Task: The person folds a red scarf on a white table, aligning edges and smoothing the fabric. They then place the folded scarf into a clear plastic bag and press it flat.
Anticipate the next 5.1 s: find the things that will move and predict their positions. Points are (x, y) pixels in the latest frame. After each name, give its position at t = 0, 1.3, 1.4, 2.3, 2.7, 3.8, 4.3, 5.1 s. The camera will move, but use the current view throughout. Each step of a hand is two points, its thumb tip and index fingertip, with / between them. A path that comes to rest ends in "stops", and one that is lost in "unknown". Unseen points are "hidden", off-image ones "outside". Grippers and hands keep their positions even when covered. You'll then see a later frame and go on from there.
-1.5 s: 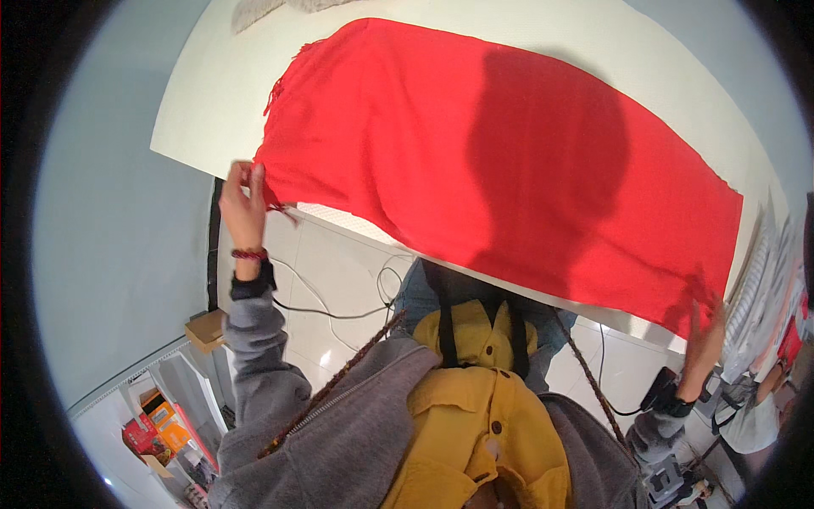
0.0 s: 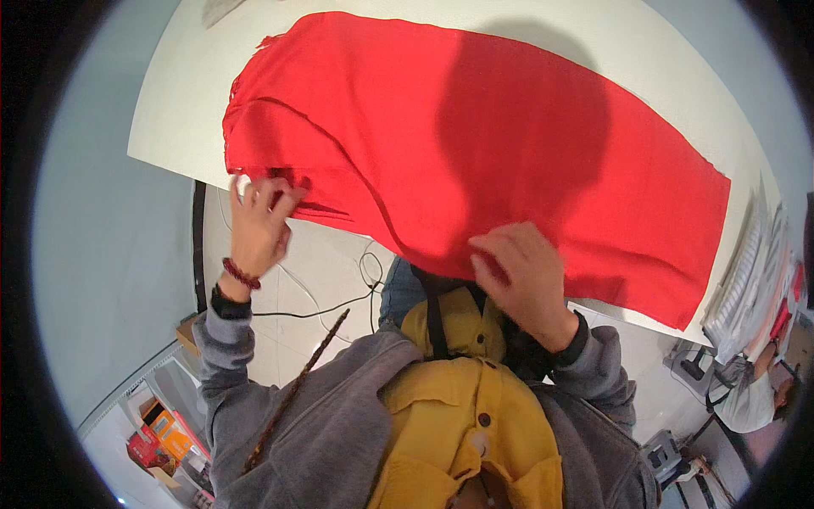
red fringed scarf: (477, 153) (492, 160) (491, 161) (509, 163) (513, 166) (525, 167) (529, 168) (542, 171)
left hand: (280, 222)/(301, 197) (402, 244)/(435, 229) (377, 211)/(415, 187) (423, 261)/(427, 225) (467, 317)/(497, 311) (525, 273)/(555, 245) (522, 249)/(541, 220) (520, 251)/(532, 237)
right hand: (477, 266)/(477, 243) (545, 298)/(560, 264) (564, 296)/(582, 264) (673, 316)/(689, 268) (579, 296)/(597, 253) (682, 298)/(700, 257) (699, 299)/(700, 297) (725, 304)/(717, 291)

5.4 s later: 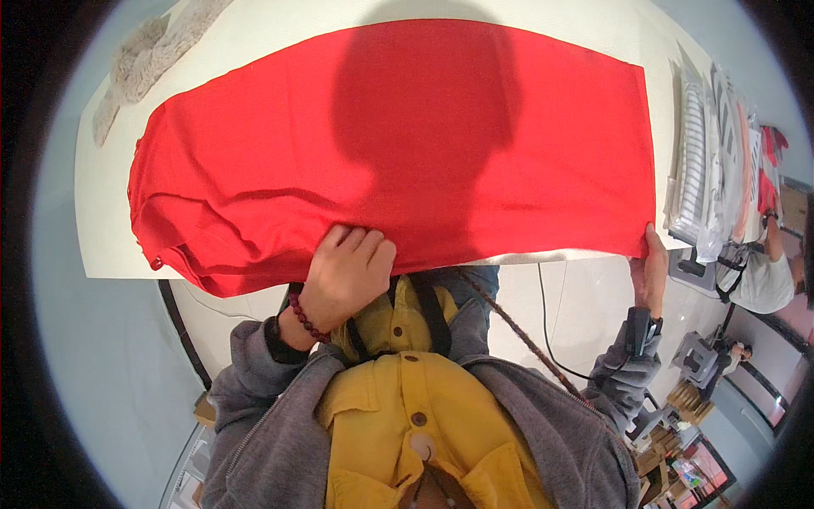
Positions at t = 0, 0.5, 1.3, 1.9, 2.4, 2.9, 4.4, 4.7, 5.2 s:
red fringed scarf: (397, 146) (383, 156) (361, 158) (364, 159) (357, 167) (352, 175) (344, 180) (343, 179) (354, 179)
left hand: (381, 255)/(380, 254) (189, 256)/(173, 249) (138, 231)/(127, 213) (185, 258)/(164, 254) (143, 258)/(125, 235) (191, 179)/(175, 151) (201, 186)/(179, 141) (154, 145)/(141, 123) (165, 170)/(142, 136)
right hand: (651, 224)/(642, 221) (638, 210)/(637, 212) (661, 207)/(671, 206) (658, 210)/(673, 209) (657, 216)/(674, 208) (606, 153)/(611, 127) (480, 149)/(469, 131) (481, 149)/(471, 131) (472, 157)/(465, 122)

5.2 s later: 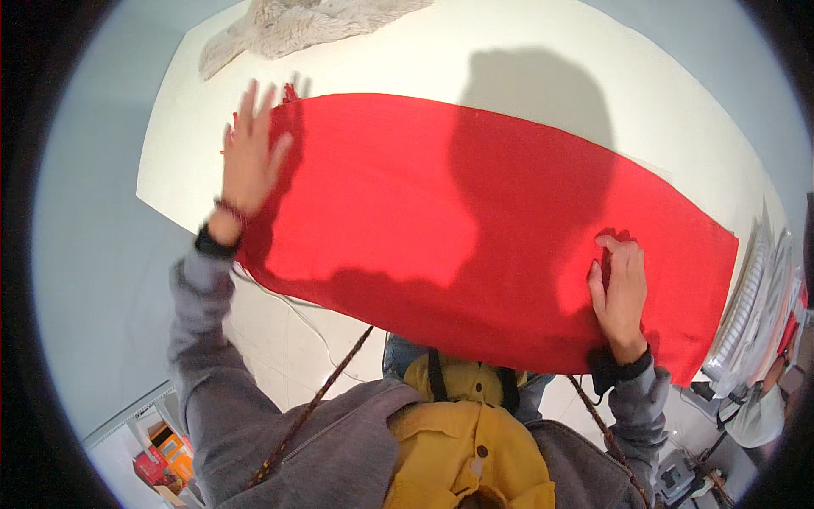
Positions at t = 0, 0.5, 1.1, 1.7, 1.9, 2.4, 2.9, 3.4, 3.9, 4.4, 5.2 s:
red fringed scarf: (477, 235) (490, 229) (504, 228) (507, 231) (509, 233) (505, 233) (502, 234) (495, 239) (492, 238) (500, 238) (514, 247)
left hand: (288, 144)/(276, 94) (249, 258)/(230, 235) (251, 259)/(256, 252) (262, 256)/(269, 243) (254, 263)/(244, 258) (469, 328)/(483, 285) (461, 357)/(469, 325) (465, 341)/(476, 332) (470, 341)/(488, 332) (463, 395)/(473, 392) (490, 326)/(498, 268)
right hand: (598, 270)/(605, 240) (655, 321)/(682, 298) (689, 360)/(683, 364) (691, 362)/(690, 356) (703, 365)/(701, 350) (718, 368)/(716, 350) (720, 345)/(736, 341) (531, 149)/(543, 109) (507, 128)/(531, 107) (691, 294)/(707, 286) (699, 338)/(714, 317)

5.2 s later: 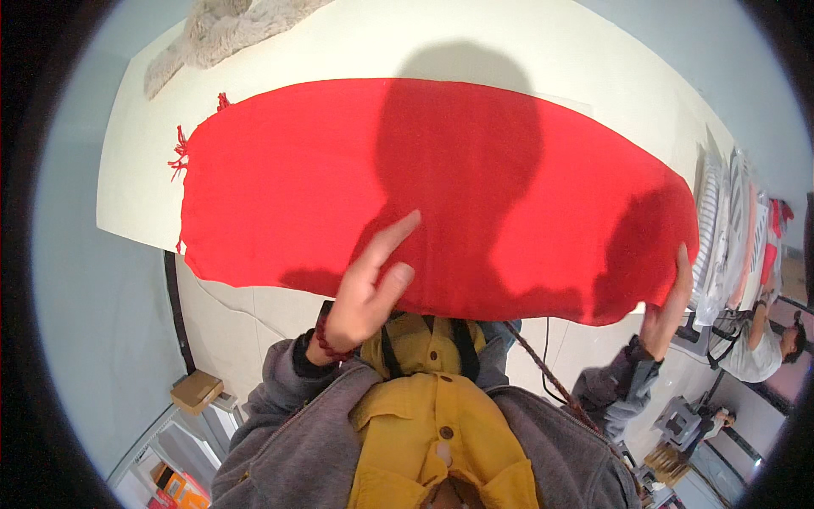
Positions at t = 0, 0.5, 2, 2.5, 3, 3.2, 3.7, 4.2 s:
red fringed scarf: (432, 200) (376, 194) (343, 194) (340, 198) (334, 197) (331, 198) (337, 185) (435, 161)
left hand: (415, 274)/(414, 218) (237, 209)/(272, 196) (202, 232)/(190, 217) (185, 244)/(164, 230) (237, 225)/(214, 200) (198, 220)/(183, 215) (215, 187)/(201, 172) (296, 142)/(275, 107)
right hand: (660, 265)/(671, 242) (305, 353)/(289, 304) (421, 297)/(409, 261) (449, 277)/(443, 238) (428, 254)/(438, 234) (430, 237)/(449, 217) (465, 176)/(465, 140) (589, 208)/(608, 192)

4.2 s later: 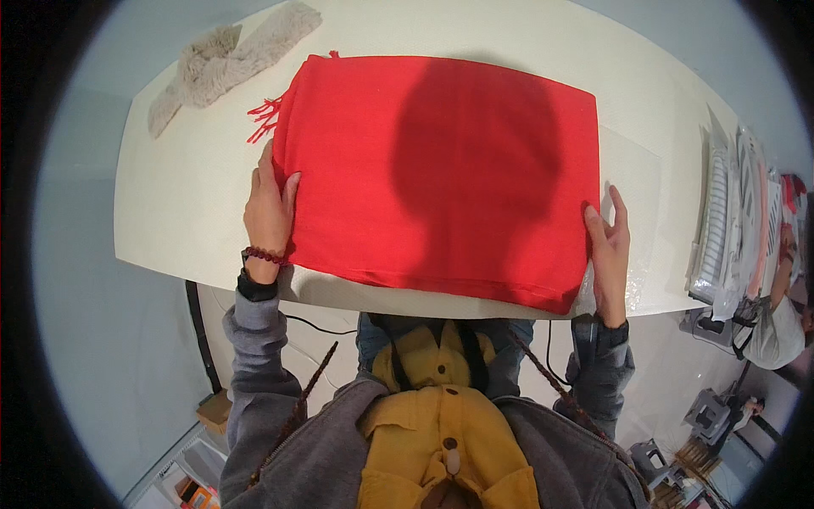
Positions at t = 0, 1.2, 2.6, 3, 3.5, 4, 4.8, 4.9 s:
red fringed scarf: (435, 176) (430, 177) (449, 196) (398, 25) (429, 163) (434, 167) (441, 162) (442, 161)
left hand: (293, 173)/(269, 141) (388, 310)/(408, 293) (271, 251)/(297, 197) (175, 47)/(211, 5) (328, 252)/(341, 241) (309, 161)/(302, 150) (353, 152)/(320, 120) (359, 160)/(328, 136)
right hand: (589, 210)/(609, 191) (448, 69)/(480, 67) (649, 110)/(621, 120) outside (550, 241)/(544, 228) (551, 161)/(553, 158) (549, 209)/(573, 173) (528, 232)/(557, 186)

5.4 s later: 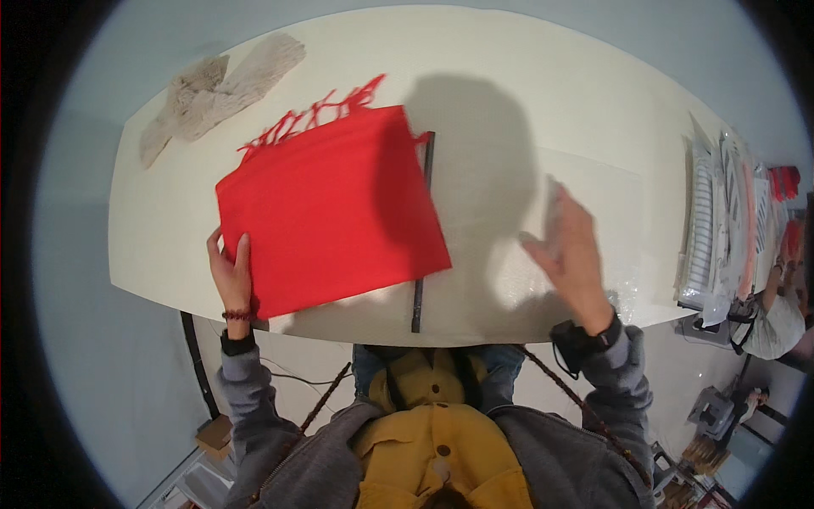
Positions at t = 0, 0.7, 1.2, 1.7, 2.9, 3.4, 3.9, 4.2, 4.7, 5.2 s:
red fringed scarf: (331, 210) (313, 219) (313, 219) (313, 215) (412, 255) (417, 259) (475, 269) (529, 283) (629, 320) (626, 325)
clear plastic bag with black zip strip: (534, 242) (533, 238) (501, 193) (515, 164) (538, 119) stops
left hand: (244, 235)/(227, 226) (436, 373)/(468, 335) (508, 407)/(538, 388) (357, 285)/(350, 220) (334, 263)/(303, 228) (379, 297)/(348, 258) (507, 387)/(502, 310) (506, 450)/(554, 412) (509, 229)/(522, 194) (508, 211)/(511, 197)
right hand: (531, 244)/(561, 190) (602, 256)/(638, 227) (585, 130)/(582, 92) (507, 333)/(503, 275) (497, 279)/(510, 242) (464, 288)/(474, 254) (499, 308)/(476, 283) (542, 309)/(500, 294) (639, 358)/(620, 333) (628, 366)/(613, 348)

